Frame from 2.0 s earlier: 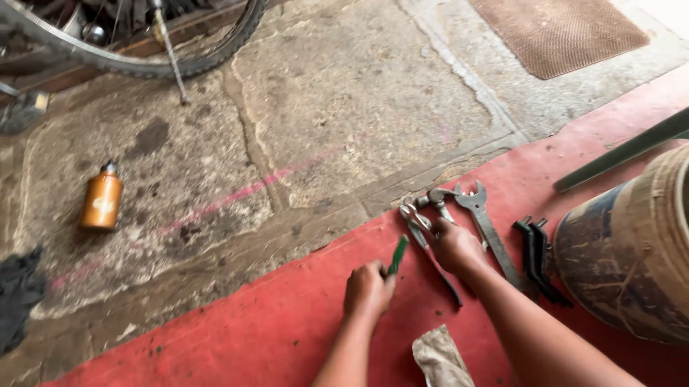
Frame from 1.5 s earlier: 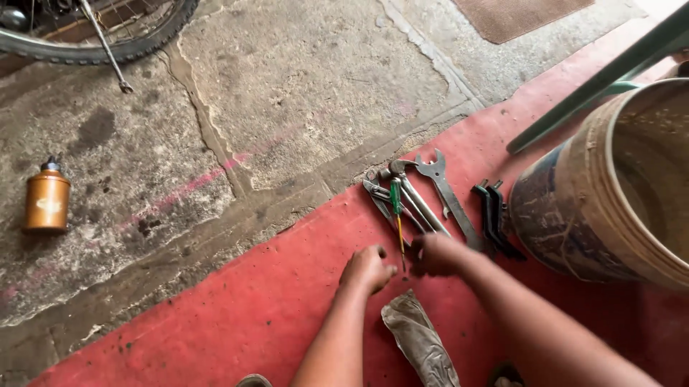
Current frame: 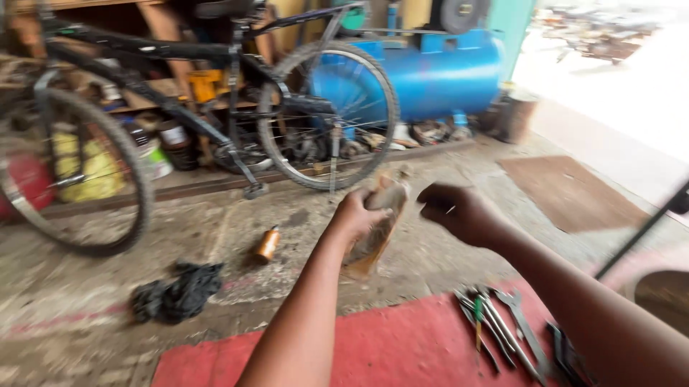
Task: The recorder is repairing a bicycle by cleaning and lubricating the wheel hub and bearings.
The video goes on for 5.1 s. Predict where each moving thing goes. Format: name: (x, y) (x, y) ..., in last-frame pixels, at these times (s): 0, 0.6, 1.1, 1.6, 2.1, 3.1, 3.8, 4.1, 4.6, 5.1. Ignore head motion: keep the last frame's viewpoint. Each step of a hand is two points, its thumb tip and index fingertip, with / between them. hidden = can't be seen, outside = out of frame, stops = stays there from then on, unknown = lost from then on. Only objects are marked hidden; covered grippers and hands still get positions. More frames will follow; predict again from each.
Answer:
small dirty plastic bag: (379, 228) (356, 277) (349, 268) (437, 239) (602, 306) outside hidden hidden hidden hidden
left hand: (387, 209)/(378, 195) (388, 233)/(377, 220) (384, 226)/(380, 212) (435, 215)/(429, 212) (645, 249)/(627, 224) (454, 248)/(439, 233) (43, 327)/(33, 322) outside outside outside
right hand: (423, 219)/(420, 207) (389, 216)/(379, 202) (386, 215)/(381, 202) (460, 200)/(453, 186) (594, 298)/(593, 289) (441, 290)/(438, 278) (153, 330)/(153, 311) (116, 366)/(117, 350) outside outside

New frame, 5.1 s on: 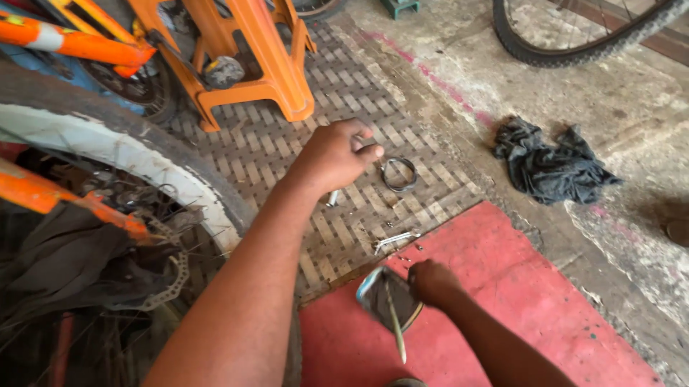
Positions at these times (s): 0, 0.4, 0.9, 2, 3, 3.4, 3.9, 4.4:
square grease tin with brush: (389, 300) (488, 231) (491, 201) (486, 191) stops
coiled black cable: (398, 173) (398, 173) (398, 173) (375, 132) (290, 173) stops
left hand: (381, 152)/(368, 136) (398, 182)/(388, 168) (393, 174)/(387, 161) (376, 144)/(375, 139) (319, 168)/(316, 160) (332, 156)/(335, 154) (363, 163)/(368, 169) (358, 144)/(360, 143)
right hand: (415, 283)/(416, 282) (518, 229)/(518, 231) (518, 196)/(521, 193) (458, 166)/(462, 158) (413, 232)/(418, 213) (411, 230)/(420, 208) (415, 216)/(422, 204) (396, 165)/(396, 172)

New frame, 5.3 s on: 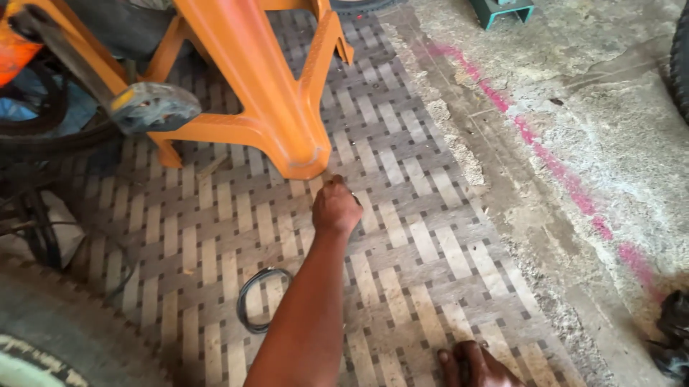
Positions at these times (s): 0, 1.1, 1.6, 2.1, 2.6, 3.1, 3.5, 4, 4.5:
left hand: (347, 196)/(343, 187) (366, 177)/(370, 168) (424, 296)/(416, 291) outside outside outside outside outside outside
right hand: (446, 346)/(459, 350) (422, 349)/(444, 346) (445, 336)/(459, 330) outside outside outside outside outside outside

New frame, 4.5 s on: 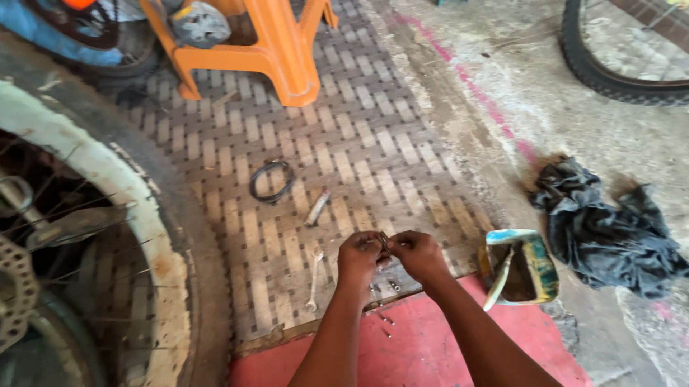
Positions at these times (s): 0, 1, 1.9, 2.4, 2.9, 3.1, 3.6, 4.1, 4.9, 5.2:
short metal pin: (392, 243) (418, 229) (591, 70) outside outside outside outside outside outside hidden
short metal pin: (379, 243) hidden (485, 79) outside outside outside outside outside hidden hidden
left hand: (377, 241)/(378, 237) (372, 225)/(370, 217) (484, 86)/(491, 52) (629, 4)/outside outside outside outside outside unknown
right hand: (392, 244)/(395, 242) (422, 233)/(412, 236) (583, 94)/(546, 73) outside (665, 12)/outside outside outside outside outside unknown

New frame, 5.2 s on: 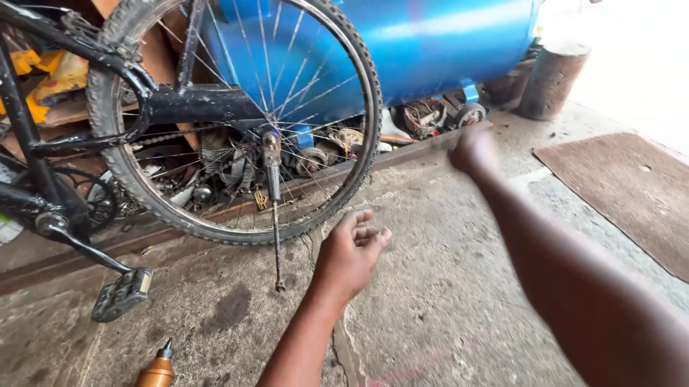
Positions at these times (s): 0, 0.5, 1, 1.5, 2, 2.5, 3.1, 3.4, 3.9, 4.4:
left hand: (387, 235)/(368, 217) (315, 248)/(300, 234) outside unknown
right hand: (460, 148)/(461, 151) (408, 118)/(411, 130) outside unknown

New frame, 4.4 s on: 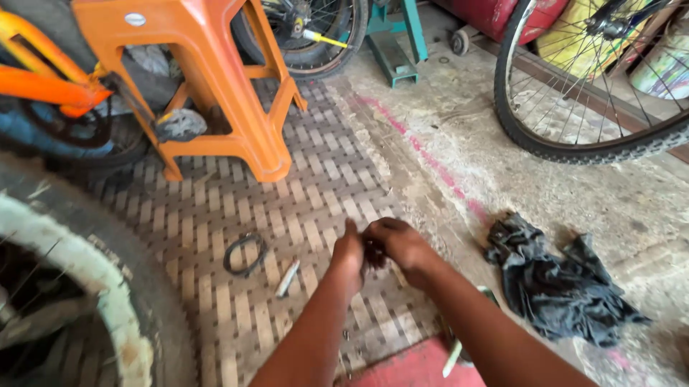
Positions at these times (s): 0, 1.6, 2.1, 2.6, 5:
right hand: (374, 226)/(365, 234) (402, 126)/(398, 128) (391, 119)/(386, 125) (385, 155)/(385, 147) outside

